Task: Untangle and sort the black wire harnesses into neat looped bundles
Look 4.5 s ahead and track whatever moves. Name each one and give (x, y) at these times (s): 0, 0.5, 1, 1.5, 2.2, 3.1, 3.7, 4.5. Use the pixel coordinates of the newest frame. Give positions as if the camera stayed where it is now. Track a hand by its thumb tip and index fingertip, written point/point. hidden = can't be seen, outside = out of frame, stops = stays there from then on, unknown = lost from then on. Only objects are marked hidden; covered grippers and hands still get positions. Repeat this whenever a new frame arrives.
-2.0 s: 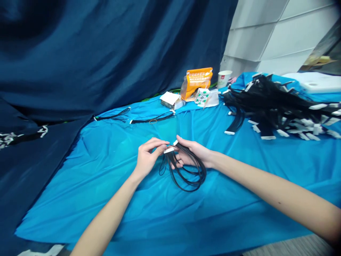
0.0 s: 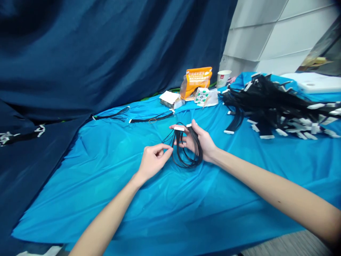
left hand: (172, 150)/(172, 153) (174, 150)/(172, 150) (173, 151)/(172, 151) (170, 146)/(168, 149) (172, 152)/(168, 149) (171, 149)/(172, 145) (172, 153)/(171, 152) (173, 149)/(170, 151)

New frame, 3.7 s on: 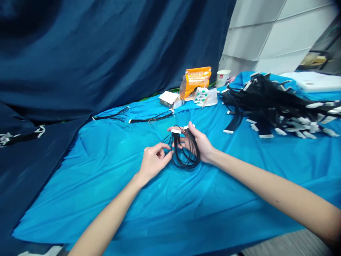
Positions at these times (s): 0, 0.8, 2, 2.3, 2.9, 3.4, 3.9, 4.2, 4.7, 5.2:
left hand: (171, 153)/(171, 151) (172, 149)/(170, 151) (169, 154)/(172, 148) (166, 148)/(170, 152) (146, 136)/(153, 127) (144, 135)/(151, 123) (167, 153)/(171, 148) (167, 153)/(171, 140) (166, 154)/(175, 142) (166, 154)/(177, 145)

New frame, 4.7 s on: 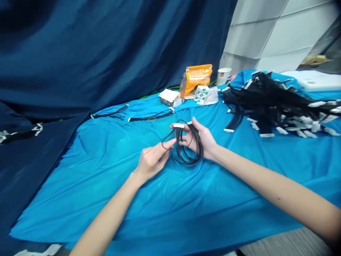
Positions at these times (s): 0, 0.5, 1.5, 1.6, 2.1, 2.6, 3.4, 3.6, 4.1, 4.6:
left hand: (166, 153)/(176, 140) (166, 152)/(178, 143) (162, 143)/(159, 129) (162, 142)/(157, 128) (161, 142)/(157, 131) (152, 136)/(152, 134) (166, 146)/(172, 136) (166, 151)/(176, 141) (171, 156)/(179, 154) (168, 152)/(175, 149)

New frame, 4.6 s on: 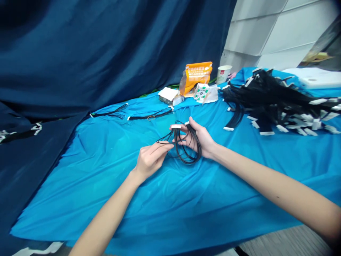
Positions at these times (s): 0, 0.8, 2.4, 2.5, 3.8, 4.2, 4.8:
black wire harness with white connectors: (185, 144) (186, 144) (185, 145) (185, 144) (230, 118) (315, 15) hidden
black wire harness with white connectors: hidden hidden (59, 177) (59, 177) hidden hidden (129, 155)
left hand: (167, 151)/(174, 148) (170, 155)/(172, 150) (176, 161)/(173, 148) (176, 159)/(175, 153) unknown
right hand: (187, 118)/(180, 127) (186, 117)/(181, 128) (187, 119)/(179, 129) (186, 119)/(179, 129) (248, 61)/(215, 77) outside unknown

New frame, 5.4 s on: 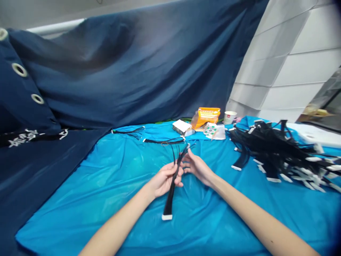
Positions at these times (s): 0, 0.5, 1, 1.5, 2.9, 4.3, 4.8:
black wire harness with white connectors: (174, 178) (172, 166) (183, 154) (180, 156) (171, 168) stops
left hand: (179, 166)/(182, 166) (169, 158)/(180, 163) (163, 166)/(167, 157) (153, 151)/(151, 152) (149, 145)/(147, 148) (154, 149)/(157, 150) (159, 152)/(157, 149)
right hand: (186, 149)/(179, 156) (199, 145)/(197, 150) (213, 144)/(213, 142) (208, 153)/(205, 147) (193, 167)/(189, 167) (194, 162)/(188, 161) (188, 167)/(184, 167)

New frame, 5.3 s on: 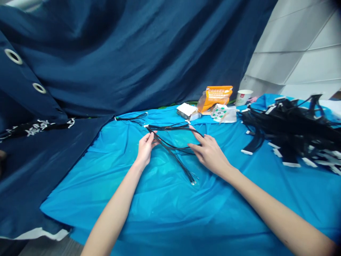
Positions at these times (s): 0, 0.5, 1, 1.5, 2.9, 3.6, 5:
left hand: (155, 133)/(158, 132) (152, 133)/(155, 138) (153, 132)/(155, 137) (155, 133)/(154, 138) (160, 140)/(154, 136) (158, 141)/(154, 136) (158, 136)/(152, 137)

